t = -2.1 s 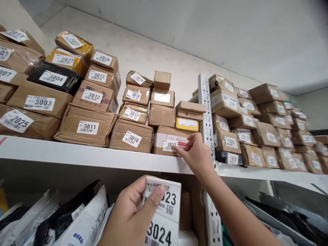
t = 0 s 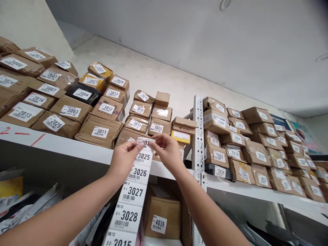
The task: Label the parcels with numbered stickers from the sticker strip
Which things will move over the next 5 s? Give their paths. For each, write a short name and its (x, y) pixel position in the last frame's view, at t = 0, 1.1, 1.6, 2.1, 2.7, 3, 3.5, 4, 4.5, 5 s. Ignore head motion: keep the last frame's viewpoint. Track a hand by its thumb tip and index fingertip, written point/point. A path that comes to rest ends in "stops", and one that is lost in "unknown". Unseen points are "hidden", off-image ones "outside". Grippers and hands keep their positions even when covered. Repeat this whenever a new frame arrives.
numbered sticker strip: (132, 195) (116, 191) (107, 188) (81, 187) (108, 189) (119, 182) (97, 181) (98, 191) (148, 223) (175, 228)
sticker 3024: (146, 143) (160, 113) stops
sticker 3025: (143, 157) (130, 147) (119, 139) (99, 136) (125, 135) (160, 94) (160, 96) stops
sticker 3026: (138, 174) (126, 164) (116, 155) (94, 156) (121, 151) (126, 139) (111, 142) (117, 149) (154, 177) (182, 142)
sticker 3027: (133, 193) (119, 184) (111, 173) (85, 177) (115, 169) (123, 153) (105, 158) (109, 168) (152, 197) (175, 178)
sticker 3028: (127, 217) (111, 207) (104, 195) (74, 204) (108, 190) (119, 171) (99, 177) (99, 191) (149, 220) (174, 197)
left hand: (147, 143)/(144, 144) (129, 149)/(125, 151) (118, 142)/(117, 145) (98, 140)/(99, 142) (124, 134)/(116, 147) (127, 141)/(117, 150) (110, 144)/(109, 145) (113, 150)/(112, 153) (159, 176)/(155, 176) (173, 183)/(165, 184)
right hand: (148, 143)/(150, 141) (134, 111)/(134, 106) (131, 119)/(134, 112) (125, 102)/(128, 105) (129, 135)/(131, 136) (165, 93)/(163, 92) (162, 97)/(166, 90) (143, 113)/(139, 114) (160, 178)/(161, 172) (188, 141)/(186, 142)

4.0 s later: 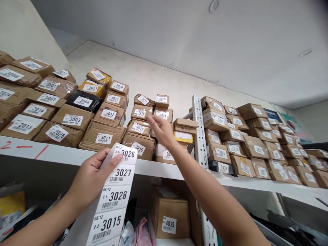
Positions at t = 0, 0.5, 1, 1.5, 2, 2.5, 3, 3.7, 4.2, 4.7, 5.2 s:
numbered sticker strip: (114, 198) (164, 225) (190, 227) (185, 227) (184, 228) (180, 224) (174, 191) (175, 188) (180, 187) (164, 186) (169, 186)
flat brown cardboard box: (186, 123) (186, 123) (186, 123) (186, 123) (186, 123) (186, 123) (186, 123) (189, 123) (189, 122) (190, 121) (193, 117)
sticker 3026: (126, 154) (165, 179) (188, 143) (185, 137) stops
sticker 3027: (121, 174) (166, 199) (185, 179) (181, 181) (179, 175) (183, 163) (197, 130) (188, 130) (190, 130) (190, 130) (193, 126)
sticker 3028: (115, 198) (164, 221) (185, 197) (181, 199) (179, 193) (181, 178) hidden hidden hidden hidden hidden
left hand: (124, 156)/(121, 159) (169, 178)/(164, 178) (183, 183)/(174, 185) (178, 184)/(170, 186) (176, 180)/(168, 177) (183, 163)/(177, 168) (178, 129)/(181, 120) (180, 123)/(182, 122) (181, 124)/(183, 124) (180, 132)/(183, 125) (183, 127)/(185, 122)
right hand: (148, 117)/(143, 118) (170, 180)/(170, 174) (192, 142)/(190, 142) (185, 137)/(189, 127) (183, 148)/(183, 145) (185, 161)/(186, 161) (201, 128)/(201, 128) (191, 127)/(191, 128) (193, 128)/(193, 123) (198, 134)/(192, 127) (188, 127)/(189, 124)

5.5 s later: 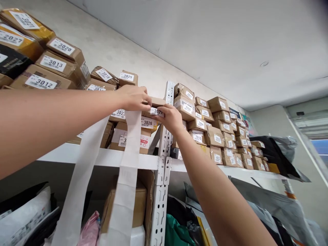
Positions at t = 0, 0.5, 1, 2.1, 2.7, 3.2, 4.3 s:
numbered sticker strip: (127, 178) (117, 180) (114, 212) (130, 180) (113, 175) outside outside
flat brown cardboard box: (156, 101) (155, 102) (156, 101) (151, 102) (153, 99) (163, 148) (141, 190)
sticker 3028: hidden hidden (135, 156) (156, 100) (156, 99) (141, 193) outside
left hand: (148, 111)/(149, 107) (142, 104)/(147, 98) (139, 119)/(136, 129) (141, 105)/(141, 98) (143, 100)/(146, 93) (108, 182)/(129, 179) (70, 225)/(86, 234)
right hand: (155, 115)/(155, 111) (158, 116)/(161, 110) (133, 153)/(138, 145) (162, 97)/(162, 98) (156, 106)/(156, 96) (163, 199)/(162, 201) outside

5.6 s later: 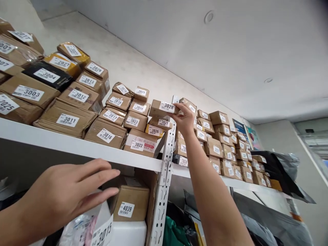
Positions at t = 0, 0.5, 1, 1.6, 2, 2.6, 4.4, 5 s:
numbered sticker strip: (102, 229) (88, 244) outside outside outside outside hidden outside
flat brown cardboard box: (164, 109) (159, 116) (161, 116) stops
black mailer bag: hidden hidden hidden (83, 211) (83, 211) (81, 208) (85, 201) (83, 204)
sticker 3028: (167, 107) (162, 116) stops
left hand: (109, 186)/(119, 174) (100, 196)/(109, 181) (88, 192)/(72, 219) outside outside (72, 209)/(75, 204) (60, 217)/(61, 213) (68, 211)/(66, 211)
right hand: (170, 112)/(170, 105) (160, 119)/(165, 113) unknown

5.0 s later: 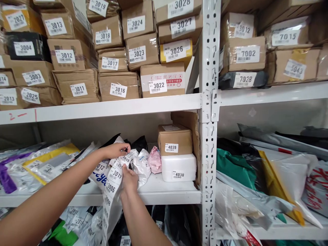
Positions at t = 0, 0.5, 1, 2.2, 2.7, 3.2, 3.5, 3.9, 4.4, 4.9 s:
numbered sticker strip: (112, 191) (120, 212) (130, 222) (135, 222) (130, 205) (127, 194) (128, 200) (146, 211) (147, 200) (147, 202)
crumpled white mailer bag: (142, 166) (142, 166) (142, 166) (143, 164) (144, 160) (146, 159) (145, 165) (132, 158) stops
left hand: (128, 154)/(127, 154) (129, 157)/(130, 157) (131, 164)/(130, 154) (136, 162)/(137, 164) (141, 150)/(137, 154) (140, 160)/(140, 159) (138, 160)/(140, 160) (157, 161)/(155, 154) (156, 160)/(153, 158) (146, 163)/(151, 158)
right hand: (123, 164)/(121, 169) (124, 173)/(120, 179) (137, 197)/(137, 184) (145, 186)/(145, 183) unknown

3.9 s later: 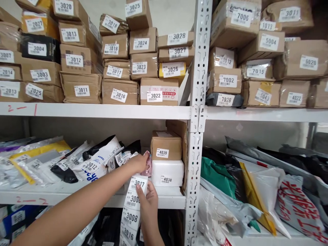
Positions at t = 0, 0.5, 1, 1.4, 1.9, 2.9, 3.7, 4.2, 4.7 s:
numbered sticker strip: (132, 210) (134, 201) (133, 204) (135, 202) (136, 209) (128, 202) (130, 199) (129, 200) (129, 202)
small pink mailer bag: (147, 164) (147, 160) (145, 165) (145, 164) (144, 163) (143, 159) stops
left hand: (148, 164)/(147, 157) (146, 163)/(144, 162) (137, 165)/(142, 161) (137, 157)/(143, 155) unknown
right hand: (139, 184)/(139, 180) (145, 173)/(143, 169) (142, 180)/(142, 178) (143, 172)/(140, 169) (149, 176)/(148, 172) (145, 165)/(140, 171) (142, 169)/(136, 170) (139, 171)/(134, 174) (141, 171)/(136, 175)

